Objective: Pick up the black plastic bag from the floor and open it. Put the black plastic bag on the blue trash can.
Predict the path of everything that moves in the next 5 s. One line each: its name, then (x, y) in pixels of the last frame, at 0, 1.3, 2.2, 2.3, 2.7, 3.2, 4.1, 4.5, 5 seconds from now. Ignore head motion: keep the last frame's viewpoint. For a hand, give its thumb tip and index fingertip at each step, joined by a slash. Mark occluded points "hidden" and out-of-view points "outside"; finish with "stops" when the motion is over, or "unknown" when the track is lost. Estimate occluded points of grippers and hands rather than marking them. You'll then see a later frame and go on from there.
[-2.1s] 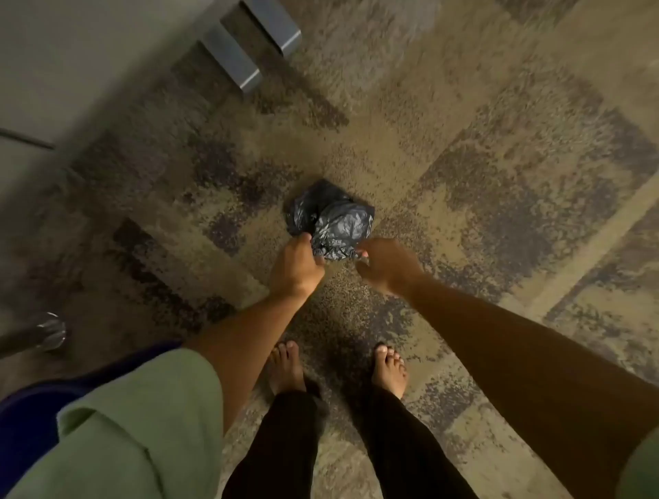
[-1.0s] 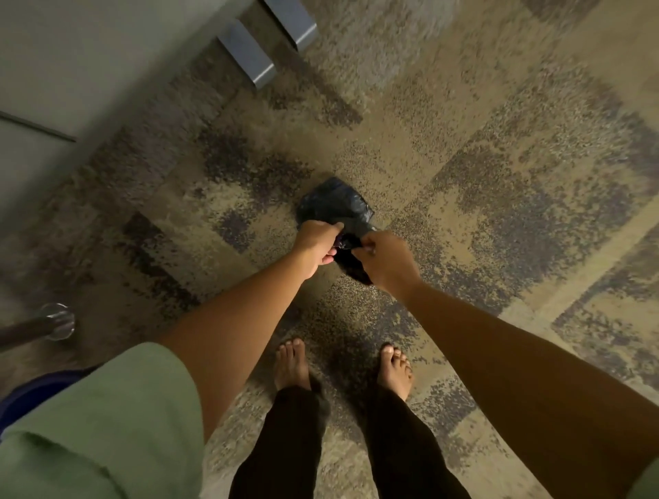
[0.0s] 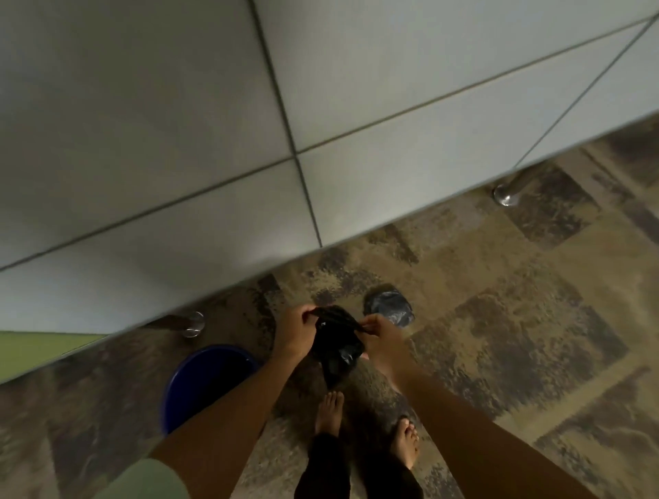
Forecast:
black plastic trash bag: (337, 344) (198, 449) (88, 474) (99, 464) (108, 462) (164, 428) (200, 411) (206, 389) (205, 393)
left hand: (312, 312)/(314, 306) (187, 453)/(168, 415) (79, 475)/(67, 493) (67, 480)/outside outside outside/(103, 492) (158, 474)/(154, 452) (181, 470)/(178, 458) (155, 436)/(166, 404)
right hand: (359, 334)/(359, 333) (181, 392)/(176, 385) (110, 431)/(103, 444) (136, 418)/(130, 427) (175, 404)/(162, 418) (243, 403)/(237, 387) (241, 379)/(215, 353) (237, 350)/(217, 332) (243, 343)/(234, 337)

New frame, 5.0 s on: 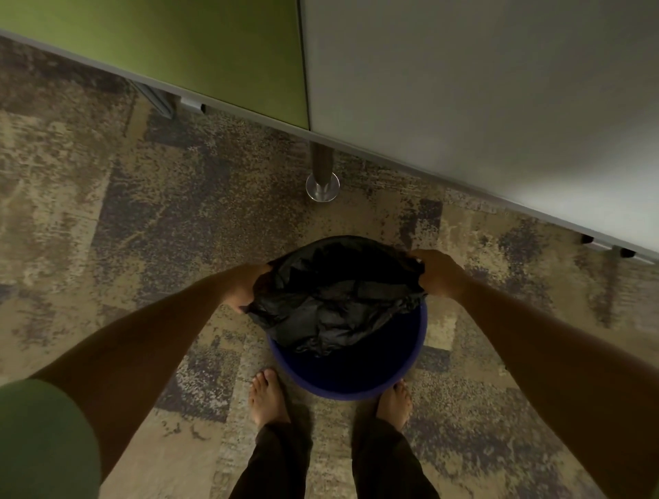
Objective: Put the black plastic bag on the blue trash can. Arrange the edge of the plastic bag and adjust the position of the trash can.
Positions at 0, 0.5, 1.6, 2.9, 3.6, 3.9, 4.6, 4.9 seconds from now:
black plastic trash bag: (336, 293) (346, 300) (349, 317) (354, 316) (345, 324) (348, 307) stops
round blue trash can: (345, 324) (345, 324) (345, 324) (355, 321) (346, 327) (349, 309) stops
left hand: (253, 296)/(279, 266) (250, 346)/(245, 326) unknown
right hand: (423, 277)/(406, 257) (434, 326)/(435, 329) (415, 375)/(411, 380) (413, 389)/(409, 385) (412, 390)/(405, 389) (410, 376)/(408, 368) (428, 300)/(429, 303) (441, 299)/(435, 304)

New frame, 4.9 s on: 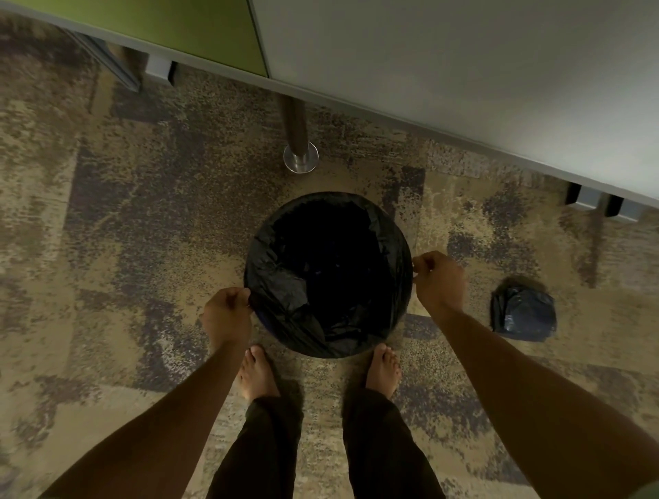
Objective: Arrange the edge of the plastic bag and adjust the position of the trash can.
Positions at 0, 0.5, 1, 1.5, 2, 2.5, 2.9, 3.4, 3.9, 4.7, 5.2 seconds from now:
black plastic trash bag: (328, 275) (330, 274) (330, 275) (331, 272) (334, 278) (333, 275) (331, 275) (320, 273) (164, 232) (3, 138) outside
round blue trash can: (328, 275) (328, 275) (328, 275) (328, 275) (328, 275) (328, 275) (330, 275) (318, 274) (159, 232) outside outside
left hand: (243, 292)/(248, 294) (254, 312)/(260, 313) (236, 283)/(232, 277) (319, 293)/(328, 269) (312, 316)/(305, 260) (320, 297)/(320, 270) (267, 260)/(238, 243) (224, 278)/(236, 271) (55, 270)/(71, 258) outside outside
right hand: (421, 258)/(415, 264) (414, 258)/(414, 261) (411, 274)/(407, 277) (341, 293)/(336, 269) (354, 311)/(354, 263) (343, 296)/(342, 269) (382, 277)/(423, 265) (384, 305)/(394, 280) (248, 225)/(262, 211) (76, 97)/(68, 90) (67, 101)/(67, 87)

